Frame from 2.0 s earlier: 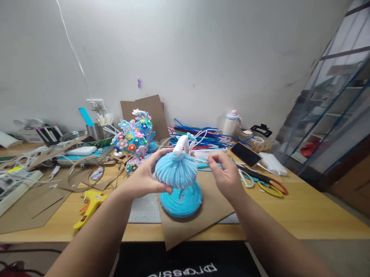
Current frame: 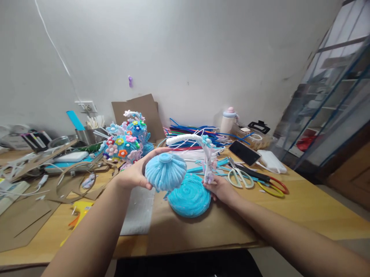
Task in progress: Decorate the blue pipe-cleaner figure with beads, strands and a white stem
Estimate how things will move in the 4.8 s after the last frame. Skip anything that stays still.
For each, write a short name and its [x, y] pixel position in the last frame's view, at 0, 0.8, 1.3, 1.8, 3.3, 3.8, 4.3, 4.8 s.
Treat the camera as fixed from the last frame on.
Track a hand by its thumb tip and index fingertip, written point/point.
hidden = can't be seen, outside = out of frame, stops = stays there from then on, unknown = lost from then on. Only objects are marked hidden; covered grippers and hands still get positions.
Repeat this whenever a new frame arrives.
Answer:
light blue pipe-cleaner jellyfish: [165, 172] [173, 157] [172, 157] [172, 157] [175, 158] [173, 160] [168, 166] [168, 172]
brown cardboard work sheet: [199, 225] [205, 215] [205, 215] [205, 215] [205, 215] [205, 215] [205, 215] [190, 218]
left hand: [151, 190]/[171, 150] [155, 173]/[175, 145] [153, 171]/[173, 145] [152, 168]/[173, 143] [153, 171]/[173, 144] [153, 172]/[173, 145] [150, 183]/[169, 154] [155, 188]/[169, 166]
right hand: [201, 183]/[203, 184] [203, 186]/[206, 186] [214, 183]/[214, 172] [220, 177]/[222, 168] unknown

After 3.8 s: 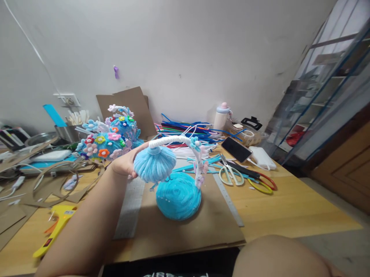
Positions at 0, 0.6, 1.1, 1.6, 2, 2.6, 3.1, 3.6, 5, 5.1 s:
light blue pipe-cleaner jellyfish: [154, 164] [150, 172] [153, 182] [158, 185] [162, 187] [198, 180] [205, 170] [203, 172] [207, 178] [207, 178]
blue round stand with white stem: [179, 196] [179, 196] [179, 196] [175, 182] stops
brown cardboard work sheet: [191, 227] [191, 227] [177, 225] [193, 210] [191, 214] stops
left hand: [133, 176]/[159, 145] [130, 189]/[155, 154] [137, 193]/[157, 167] unknown

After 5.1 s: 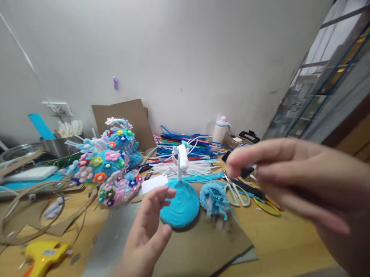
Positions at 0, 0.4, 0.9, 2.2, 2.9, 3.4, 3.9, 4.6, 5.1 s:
white-handled scissors: [234, 191] [234, 191] [234, 191] [234, 191] [234, 191] [252, 187] [232, 211] [183, 269] [182, 266]
thin clear bead strand: hidden [201, 252] outside [195, 266] [143, 258] [149, 263] [141, 275] [140, 274] [143, 272]
left hand: [167, 220]/[166, 189] [169, 268]/outside outside [172, 259]/[177, 258] [141, 233]/[141, 217] [145, 239]/[141, 246] [149, 240]/[144, 257] [152, 243]/[148, 259] [155, 240]/[150, 256]
right hand: [242, 165]/[225, 162] [246, 235]/[235, 231] outside/[255, 275] outside [240, 199]/[240, 202] [248, 187]/[246, 190] unknown

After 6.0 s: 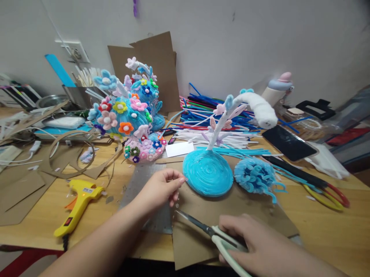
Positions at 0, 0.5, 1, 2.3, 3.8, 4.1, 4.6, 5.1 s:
white-handled scissors: [216, 235] [211, 229] [212, 227] [198, 209] [191, 226] [189, 226] [185, 219] [208, 232]
thin clear bead strand: [177, 202] [178, 202] [181, 208] [180, 208] [160, 211] [159, 212] [158, 206] [166, 200]
left hand: [187, 178]/[184, 182] [185, 178]/[184, 178] [179, 213]/[175, 222] [175, 186]/[174, 191] [160, 198]/[158, 209] [160, 198]/[158, 208] [162, 192]/[156, 203] [172, 182]/[169, 189]
right hand: [220, 256]/[228, 251] [214, 248]/[223, 249] [209, 241]/[224, 246] [177, 225]/[189, 207] [197, 256]/[202, 242] [192, 255]/[200, 241] [181, 232]/[194, 235] [215, 254]/[220, 245]

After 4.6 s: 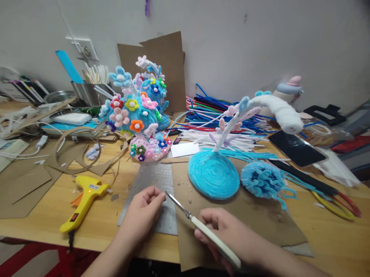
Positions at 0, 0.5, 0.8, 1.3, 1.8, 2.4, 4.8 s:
white-handled scissors: [195, 221] [218, 235] [218, 238] [217, 233] [214, 230] [212, 231] hidden
thin clear bead strand: [164, 206] [173, 200] [182, 202] [183, 200] [180, 199] [179, 204] hidden
left hand: [168, 192]/[162, 203] [180, 182]/[176, 189] [192, 181]/[187, 187] [193, 183]/[187, 189] [186, 182]/[182, 185] [179, 205]/[178, 216] [169, 157]/[166, 148]
right hand: [189, 234]/[201, 237] [223, 258]/[227, 249] [225, 259]/[231, 256] [224, 250]/[229, 248] [218, 248]/[226, 251] [213, 250]/[224, 250] unknown

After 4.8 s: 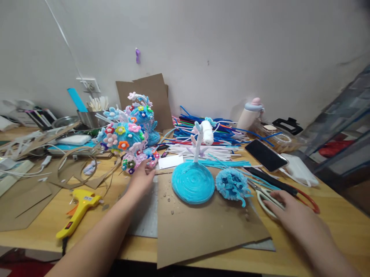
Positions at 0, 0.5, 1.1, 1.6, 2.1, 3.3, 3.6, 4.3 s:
light blue pipe-cleaner jellyfish: [232, 185] [232, 185] [232, 185] [232, 185] [232, 185] [183, 178] [178, 177] [189, 171]
thin clear bead strand: hidden hidden [142, 191] [169, 246] hidden hidden [166, 215] hidden
left hand: [155, 169]/[154, 161] [169, 198]/[171, 202] [141, 188]/[140, 189] [187, 218]/[183, 217] [216, 175]/[217, 177] [186, 204]/[180, 158] [181, 200]/[174, 157] [181, 182]/[194, 170]

